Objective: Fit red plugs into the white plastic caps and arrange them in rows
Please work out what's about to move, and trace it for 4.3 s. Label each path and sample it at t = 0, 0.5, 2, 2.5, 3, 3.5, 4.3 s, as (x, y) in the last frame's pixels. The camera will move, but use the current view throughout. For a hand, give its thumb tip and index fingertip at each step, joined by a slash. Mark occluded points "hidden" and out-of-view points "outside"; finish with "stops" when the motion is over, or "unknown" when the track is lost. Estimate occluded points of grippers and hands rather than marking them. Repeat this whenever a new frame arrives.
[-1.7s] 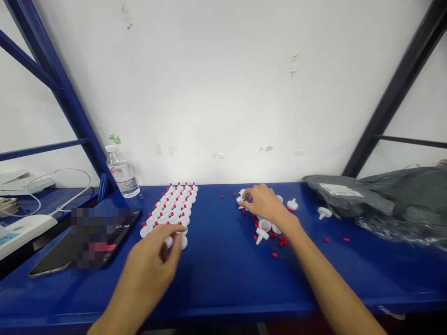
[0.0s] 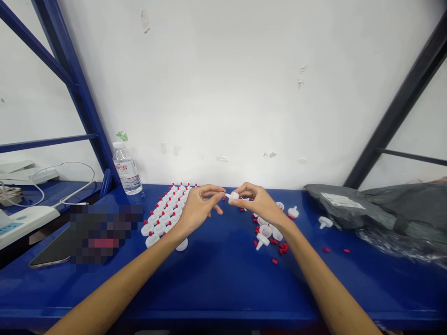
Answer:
white plastic nozzle cap: (233, 197) (234, 197) (233, 196) (223, 198) (129, 236) (141, 240) (138, 240)
small red plug: (223, 196) (226, 196) (226, 190) (218, 192) (122, 230) (137, 234) hidden
left hand: (228, 193)/(226, 193) (226, 192)/(228, 188) (228, 192)/(229, 192) (219, 198)/(219, 196) (127, 233)/(125, 233) (138, 237)/(138, 235) (179, 258)/(186, 249)
right hand: (232, 202)/(235, 198) (233, 202)/(234, 195) (234, 195)/(232, 190) (236, 193)/(228, 192) (239, 190)/(232, 190) (233, 196)/(228, 197) (234, 195)/(230, 197)

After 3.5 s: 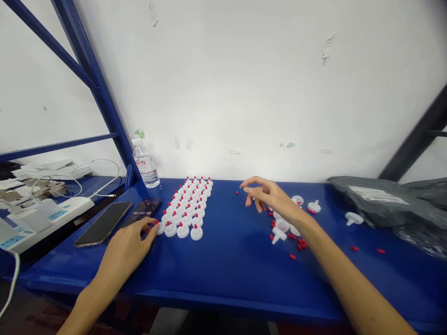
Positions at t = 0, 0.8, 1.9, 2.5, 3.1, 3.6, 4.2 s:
white plastic nozzle cap: hidden hidden (256, 201) (262, 189) (251, 186) (251, 187) (248, 191)
left hand: (157, 225)/(157, 224) (194, 246)/(201, 238) (246, 213)/(248, 212) (257, 208)/(260, 209) (243, 185)/(243, 185) (247, 187)/(245, 186) (247, 189)/(246, 182)
right hand: (246, 188)/(241, 189) (247, 187)/(243, 189) (256, 202)/(256, 200) (262, 188)/(263, 189) (251, 188)/(255, 182) (251, 186)/(247, 182) (249, 185)/(244, 194)

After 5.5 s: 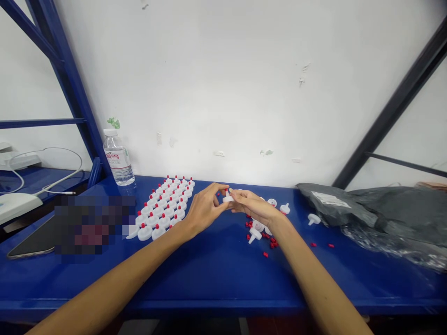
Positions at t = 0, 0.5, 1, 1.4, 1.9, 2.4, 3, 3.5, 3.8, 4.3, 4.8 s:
white plastic nozzle cap: (228, 198) (232, 194) (211, 196) (167, 251) (172, 247) (170, 245) (166, 243) stops
small red plug: (227, 193) (228, 186) (209, 186) (168, 242) (170, 239) (169, 238) stops
white plastic nozzle cap: hidden hidden hidden (240, 193) (240, 193) (240, 193) (241, 195) (240, 190) (227, 198) (203, 221) (200, 232)
small red plug: hidden hidden hidden hidden hidden hidden hidden hidden (213, 213) (192, 233) (191, 238)
left hand: (230, 202)/(229, 189) (230, 193)/(232, 184) (209, 188)/(209, 184) (165, 244)/(170, 243) (169, 242)/(174, 238) (187, 255)/(193, 252) (223, 199)/(225, 197) unknown
right hand: (230, 193)/(228, 201) (233, 187)/(230, 196) (238, 179)/(230, 189) (243, 176)/(238, 187) (242, 177)/(238, 188) (244, 191)/(240, 189) (239, 197)/(238, 192) (239, 191)/(236, 188) (228, 192)/(224, 195) (209, 222)/(204, 217) (205, 239)/(199, 227)

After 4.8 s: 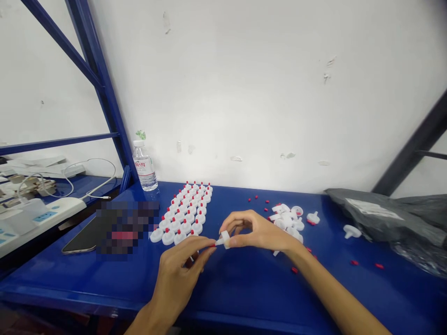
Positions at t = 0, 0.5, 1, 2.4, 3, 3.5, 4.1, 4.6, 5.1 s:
white plastic nozzle cap: (224, 240) (225, 245) (229, 251) (220, 243) (214, 245) (169, 260) (176, 250) stops
small red plug: (213, 245) (213, 248) (219, 248) (210, 247) (204, 243) (165, 252) (170, 247) (173, 243) (173, 243)
white plastic nozzle cap: (280, 246) (280, 246) (280, 246) (280, 246) (280, 246) (280, 246) (280, 246) (282, 243) (284, 231)
left hand: (212, 249)/(217, 245) (209, 250)/(218, 250) (215, 255)/(222, 253) (209, 249)/(212, 248) (204, 247)/(205, 243) (165, 252)/(167, 254) (182, 242)/(179, 239) (266, 253)/(267, 249) (272, 246)/(274, 247)
right hand: (228, 247)/(221, 234) (229, 255)/(220, 238) (224, 247)/(219, 240) (224, 257)/(216, 237) (226, 245)/(215, 229) (247, 194)/(245, 194) (259, 200)/(258, 202) (282, 245)/(273, 235) (287, 237)/(281, 229)

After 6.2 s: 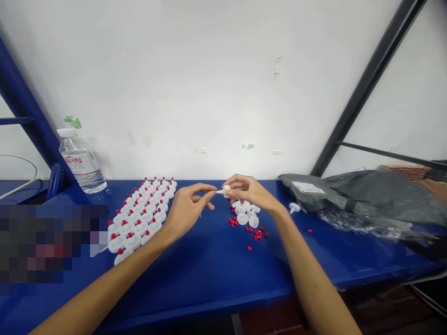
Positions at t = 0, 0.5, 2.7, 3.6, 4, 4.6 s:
white plastic nozzle cap: (226, 191) (223, 192) hidden (100, 263) stops
white plastic nozzle cap: hidden hidden hidden (238, 200) (231, 188) (228, 183)
right hand: (226, 193)/(225, 189) (225, 196)/(222, 189) (230, 191)/(232, 194) (232, 196)/(236, 199) (229, 185)/(234, 190) (229, 179)/(225, 175)

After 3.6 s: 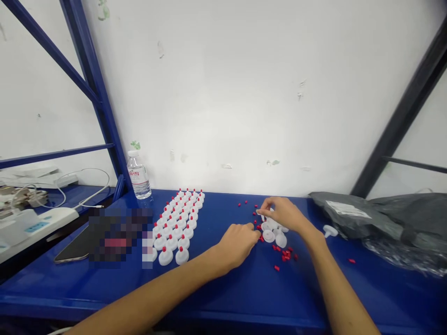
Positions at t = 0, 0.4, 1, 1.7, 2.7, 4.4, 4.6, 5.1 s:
white plastic nozzle cap: (263, 215) (256, 202) (254, 197) (246, 202) (252, 207) (139, 254) stops
small red plug: hidden hidden (245, 213) (239, 203) (246, 209) (137, 247) (139, 248) hidden
left hand: (256, 240)/(252, 242) (259, 247)/(257, 247) (248, 212)/(249, 214) (242, 203)/(241, 202) (247, 213)/(250, 206) (140, 246)/(145, 246) (143, 248)/(147, 241) (253, 244)/(255, 244)
right hand: (257, 210)/(262, 213) (255, 200)/(260, 204) (255, 193)/(250, 189) (250, 201)/(244, 194) (255, 207)/(246, 201) (255, 191)/(244, 200) (259, 188)/(248, 196) (261, 211)/(263, 212)

